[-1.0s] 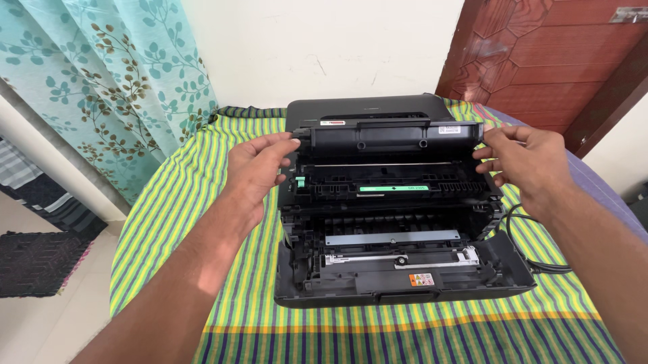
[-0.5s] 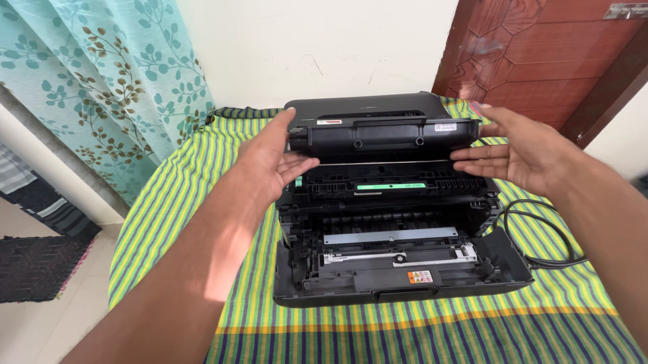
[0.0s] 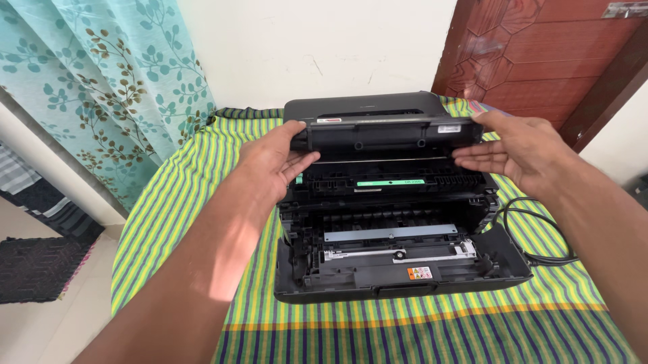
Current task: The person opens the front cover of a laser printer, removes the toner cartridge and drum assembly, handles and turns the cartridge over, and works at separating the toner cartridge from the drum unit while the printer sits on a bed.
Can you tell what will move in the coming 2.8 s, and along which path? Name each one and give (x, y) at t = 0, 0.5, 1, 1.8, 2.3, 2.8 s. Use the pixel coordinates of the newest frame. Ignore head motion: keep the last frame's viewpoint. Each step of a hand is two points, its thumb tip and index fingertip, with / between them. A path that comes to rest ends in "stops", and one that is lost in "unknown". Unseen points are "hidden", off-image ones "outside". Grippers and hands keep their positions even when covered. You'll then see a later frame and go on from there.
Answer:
black TN-2331 toner cartridge: (386, 136) (394, 132) (402, 142) (412, 155) (420, 185) (410, 203)
left hand: (301, 126)/(302, 132) (319, 131)/(315, 140) (330, 152)/(326, 150) (339, 177)/(317, 151) (352, 231)/(334, 199) (329, 252)/(302, 203)
right hand: (478, 110)/(473, 128) (500, 122)/(483, 129) (514, 153)/(496, 146) (505, 154)/(487, 160) (503, 175)/(486, 173) (496, 216)/(487, 197)

